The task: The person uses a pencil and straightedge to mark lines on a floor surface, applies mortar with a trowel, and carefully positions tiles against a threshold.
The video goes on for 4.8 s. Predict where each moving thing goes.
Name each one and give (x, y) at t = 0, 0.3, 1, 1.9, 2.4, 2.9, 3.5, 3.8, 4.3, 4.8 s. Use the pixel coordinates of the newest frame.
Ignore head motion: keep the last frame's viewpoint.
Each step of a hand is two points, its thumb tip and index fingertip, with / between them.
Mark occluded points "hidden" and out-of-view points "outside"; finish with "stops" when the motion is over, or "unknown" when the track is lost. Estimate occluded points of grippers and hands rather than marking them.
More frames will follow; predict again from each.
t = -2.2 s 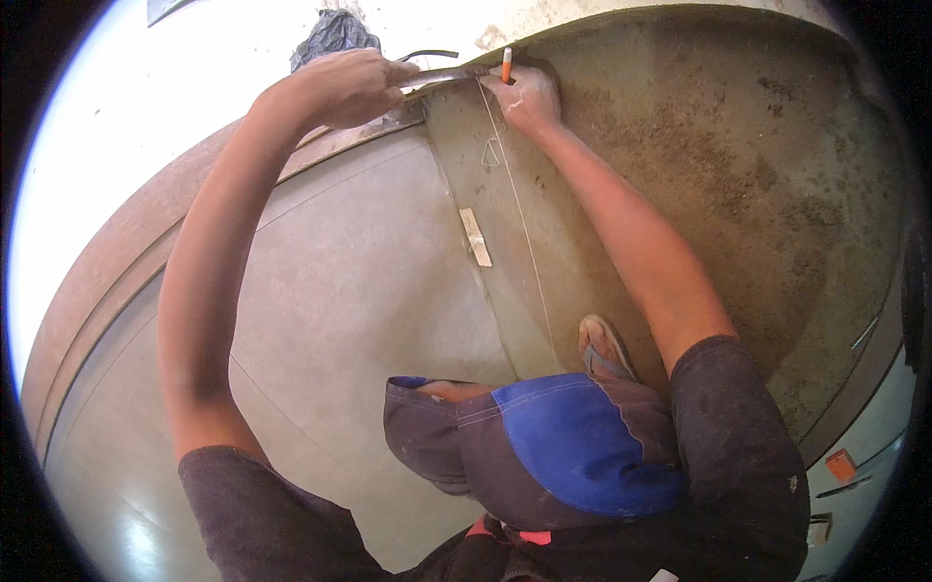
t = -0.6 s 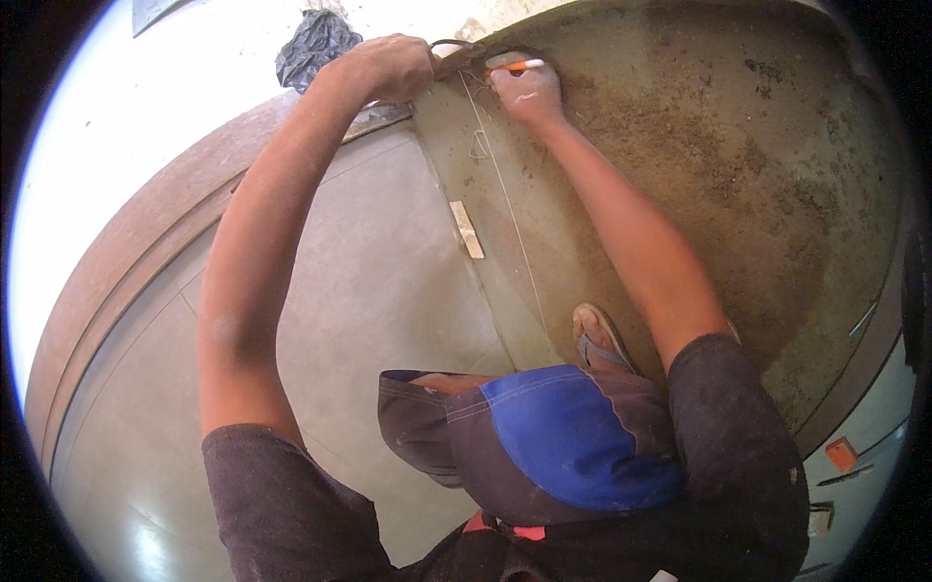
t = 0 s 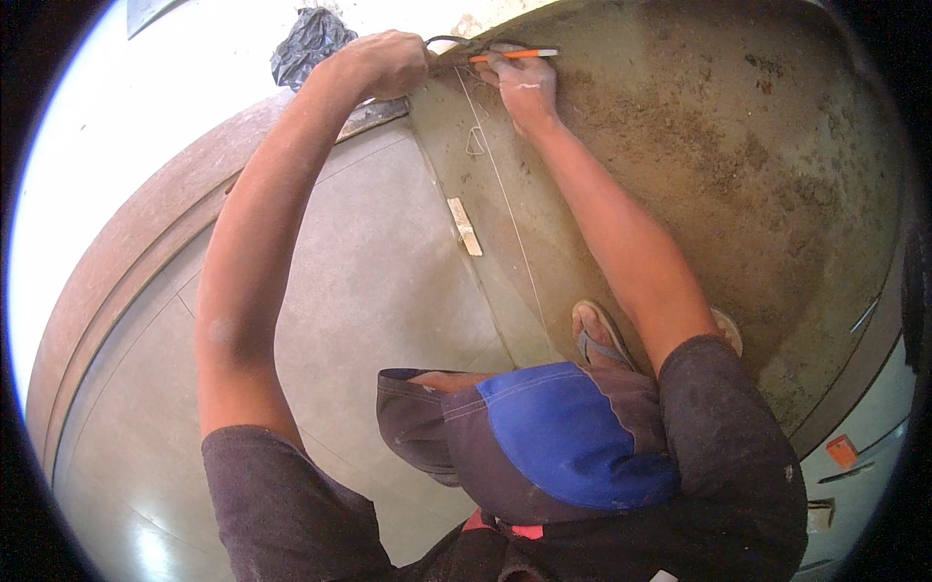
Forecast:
orange pencil: (513, 55) (515, 52) (515, 48) (542, 68) (532, 111) (554, 157) stops
red and black tape measure: (428, 61) (430, 58) (432, 56) (445, 146) (443, 205) (472, 218) stops
left hand: (406, 67)/(413, 68) (410, 60)/(415, 64) (410, 63)/(417, 65) (437, 163)/(458, 132) (449, 210)/(452, 192) (455, 66)/(464, 67) (461, 64)/(469, 60) (468, 62)/(475, 59) stops
right hand: (490, 54)/(486, 54) (488, 59)/(490, 49) (486, 57)/(490, 53) (525, 68)/(526, 67) (535, 122)/(554, 110) (474, 57)/(482, 55) (471, 62)/(484, 57) (474, 62)/(487, 59) (485, 57)/(493, 61) (483, 60)/(500, 59)

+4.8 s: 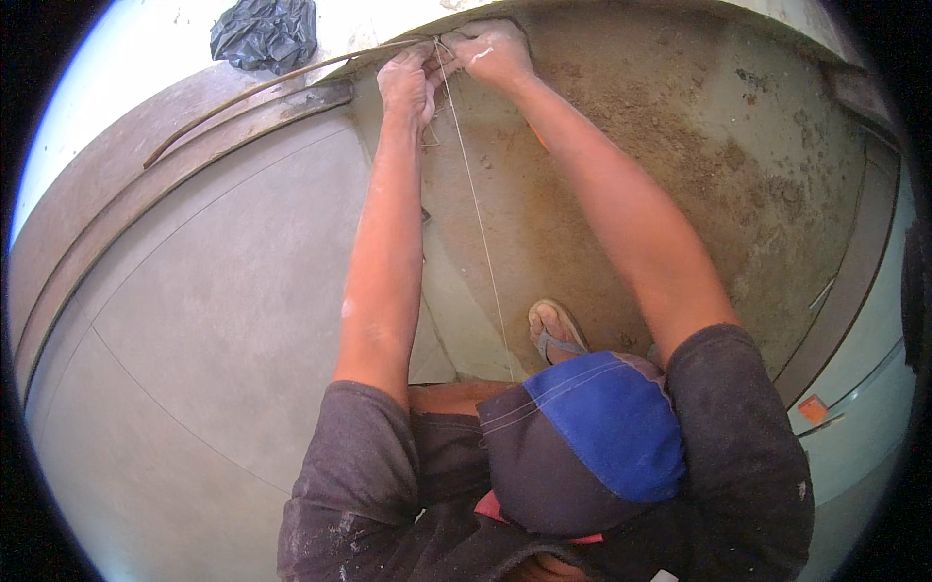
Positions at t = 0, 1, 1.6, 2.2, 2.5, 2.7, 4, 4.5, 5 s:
red and black tape measure: (425, 215) (425, 215) (425, 215) (425, 215) (425, 215) (425, 215) (430, 180) (230, 247) (65, 459)
left hand: (427, 45)/(431, 39) (436, 51)/(436, 39) (429, 51)/(436, 38) (432, 49)/(440, 48) (451, 58)/(453, 55) (416, 141)/(406, 122) (457, 170)/(445, 165) (249, 233)/(216, 236) unknown
right hand: (442, 41)/(457, 43) (446, 35)/(458, 39) (449, 47)/(453, 44) (458, 37)/(464, 39) (463, 39)/(474, 40) (465, 38)/(477, 33) (466, 155)/(457, 162) (508, 57)/(495, 62) (467, 47)/(459, 49)

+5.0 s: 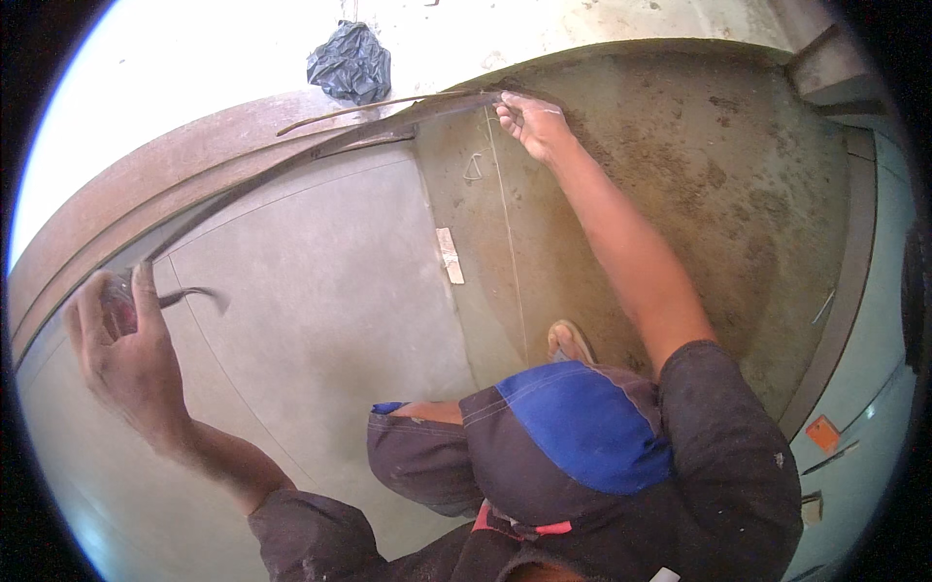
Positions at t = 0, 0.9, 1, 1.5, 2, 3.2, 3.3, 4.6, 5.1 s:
red and black tape measure: (122, 303) (84, 184) (81, 166) (103, 132) (110, 136) (114, 135) (114, 135) (113, 136) (105, 169)
left hand: (135, 277)/(112, 274) (102, 173)/(77, 160) (100, 161)/(77, 148) (117, 127)/(99, 137) (123, 134)/(107, 142) (129, 134)/(113, 146) (129, 134)/(112, 145) (124, 134)/(108, 145) (125, 165)/(109, 172)
right hand: (505, 96)/(500, 97) (489, 96)/(485, 96) (495, 94)/(485, 97) (489, 92)/(483, 94) (486, 91)/(483, 94) (488, 92)/(486, 96) (488, 92)/(486, 96) (485, 91)/(484, 95) (494, 91)/(489, 95)

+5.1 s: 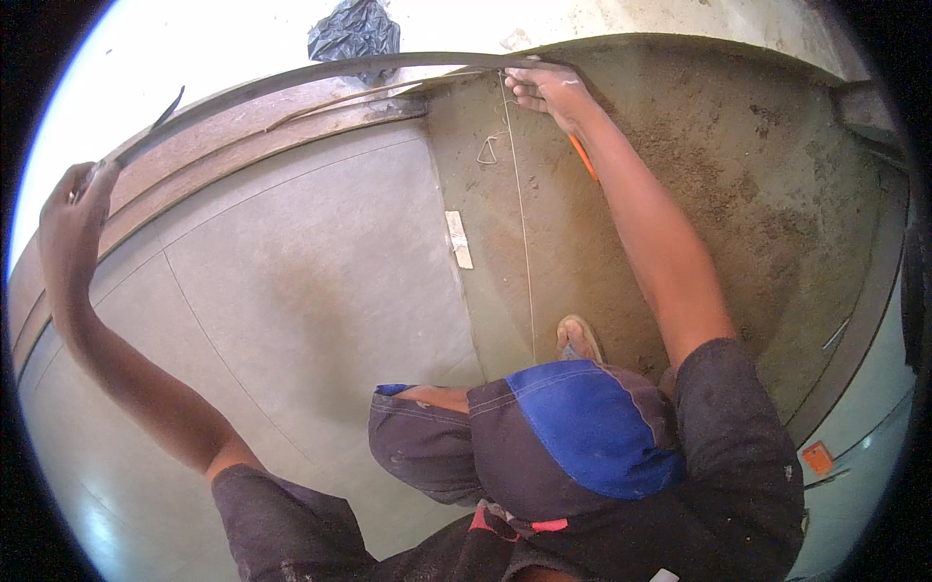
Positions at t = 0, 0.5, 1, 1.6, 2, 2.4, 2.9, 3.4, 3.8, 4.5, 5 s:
red and black tape measure: (84, 183) (315, 253) (431, 164) (431, 164) (431, 164) (431, 164) (431, 164) (431, 164) (431, 164) (431, 164) (438, 167)
left hand: (108, 171)/(94, 178) (342, 254)/(323, 245) (492, 105)/(482, 98) (489, 58)/(497, 79) (487, 57)/(497, 73) (485, 58)/(493, 66) (494, 60)/(496, 78) (500, 73)/(497, 78) (503, 82)/(504, 84) (472, 118)/(457, 103) (459, 169)/(437, 143)
right hand: (512, 71)/(505, 75) (514, 74)/(520, 77) (507, 73)/(518, 74) (511, 71)/(510, 74) (512, 72)/(509, 76) (511, 72)/(509, 76) (509, 74)/(510, 79) (513, 78)/(512, 84) (513, 71)/(518, 74) (540, 75)/(543, 73) (553, 110)/(555, 109)

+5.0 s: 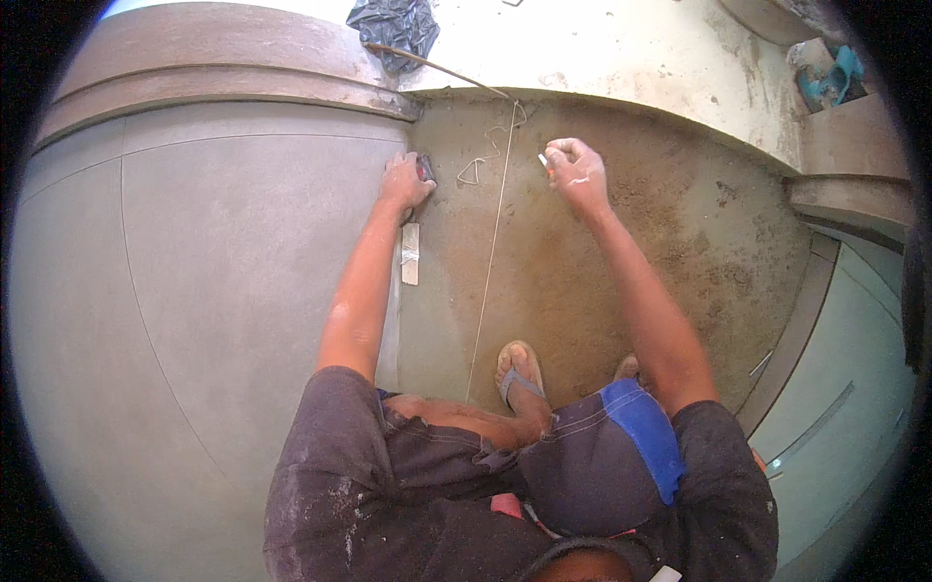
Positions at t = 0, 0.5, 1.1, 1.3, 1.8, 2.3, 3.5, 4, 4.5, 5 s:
red and black tape measure: (421, 172) (490, 194) (472, 178) (388, 173) (133, 214) (128, 30) (128, 50) (155, 25) outside outside
left hand: (433, 181)/(419, 151) (460, 172)/(499, 177) (480, 189)/(463, 163) (408, 172)/(384, 151) (164, 186)/(129, 183) unknown
right hand: (555, 149)/(554, 149) (513, 185)/(500, 163) (508, 186)/(508, 184) (525, 165)/(524, 169) (549, 104)/(542, 102) (533, 100)/(525, 100) (510, 102)/(504, 110) (512, 111)/(505, 117) (519, 107)/(513, 112) (519, 106)/(513, 111)

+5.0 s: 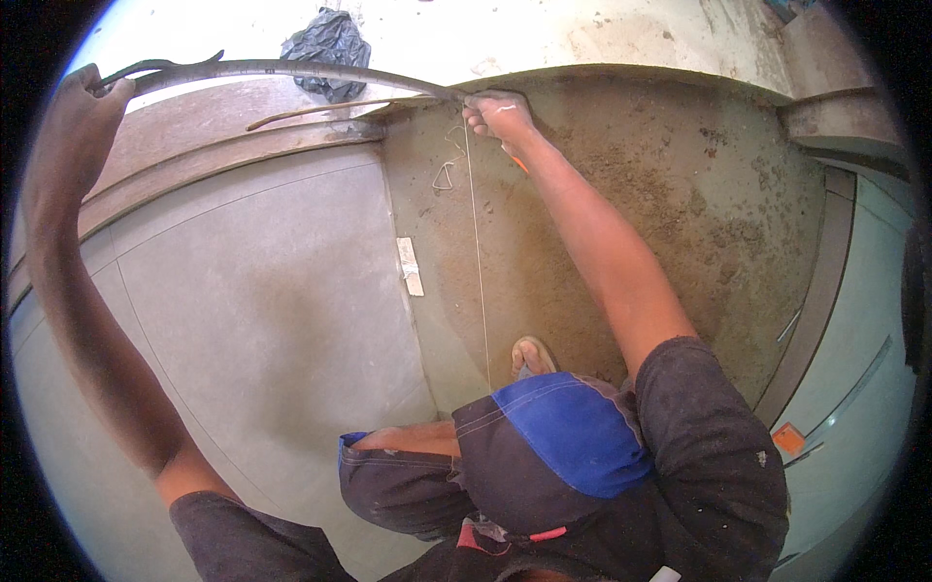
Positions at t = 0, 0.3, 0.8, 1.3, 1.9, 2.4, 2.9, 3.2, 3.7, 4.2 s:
red and black tape measure: (99, 87) (100, 76) (102, 59) (106, 154) (657, 257) (653, 300) (653, 292) hidden hidden hidden
white cigarette: hidden hidden hidden hidden hidden outside (872, 280) (863, 278) (859, 286) (860, 295)
left hand: (114, 82)/(95, 103) (120, 77)/(99, 100) (123, 60)/(108, 79) unknown
right hand: (467, 100)/(464, 106) (468, 100)/(464, 106) (468, 100)/(465, 107) (480, 101)/(475, 104) outside unknown

